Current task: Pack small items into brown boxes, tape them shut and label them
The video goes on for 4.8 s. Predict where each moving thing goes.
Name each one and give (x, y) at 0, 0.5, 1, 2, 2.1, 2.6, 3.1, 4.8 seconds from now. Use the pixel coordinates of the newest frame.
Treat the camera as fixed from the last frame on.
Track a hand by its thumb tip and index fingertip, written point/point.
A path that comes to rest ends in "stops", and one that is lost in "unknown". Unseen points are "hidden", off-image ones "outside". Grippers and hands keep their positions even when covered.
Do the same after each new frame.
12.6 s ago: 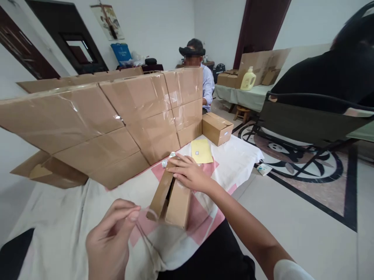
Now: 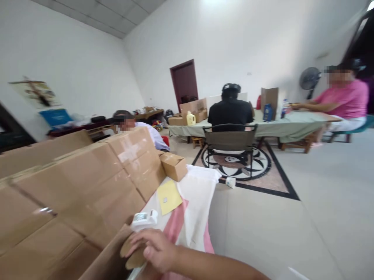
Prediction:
small brown cardboard box: (117, 258) (116, 279) outside outside outside outside outside (104, 279)
right hand: (147, 250)/(129, 246) (139, 254)/(135, 233) (136, 250)/(132, 234) (145, 213)/(147, 210) (145, 213)/(147, 209) (148, 207)/(155, 207) (153, 204)/(162, 202) (151, 203)/(164, 200)

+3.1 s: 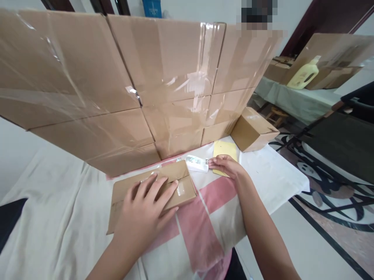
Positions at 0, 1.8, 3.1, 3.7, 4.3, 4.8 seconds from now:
small brown cardboard box: (152, 194) (161, 189) (191, 204) (196, 202) (185, 204) (178, 212)
strip of clear tape: hidden (209, 164) (166, 189) (176, 187) (175, 197) (174, 206)
left hand: (171, 201)/(174, 184) (152, 206)/(162, 189) (200, 278)/(190, 214) (197, 276)/(190, 215) (198, 266)/(195, 219) (140, 216)/(161, 192)
right hand: (214, 160)/(221, 164) (215, 159)/(226, 165) (163, 193)/(180, 188) (178, 187)/(199, 184) (153, 253)/(140, 216) (215, 252)/(206, 180)

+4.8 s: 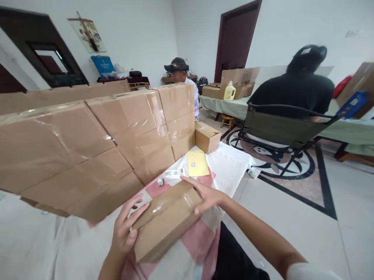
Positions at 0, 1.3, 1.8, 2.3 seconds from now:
small brown cardboard box: (167, 219) (211, 142) stops
small brown cardboard box: (46, 208) (46, 208) (52, 180) outside
left hand: (133, 227)/(146, 205) (61, 220)/(72, 208) (61, 206)/(56, 204) (30, 224)/outside
right hand: (194, 222)/(178, 180) (100, 238)/(92, 224) (14, 218)/(29, 186) outside

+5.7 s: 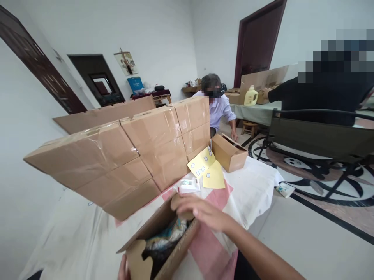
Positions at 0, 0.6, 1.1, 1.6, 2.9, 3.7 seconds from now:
small brown cardboard box: (161, 240) (168, 228) (167, 221) (163, 218) stops
right hand: (193, 214)/(178, 216) (189, 213)/(183, 186) (188, 193)/(180, 185) (191, 184)/(195, 182) (192, 183)/(199, 180) (195, 183)/(201, 181)

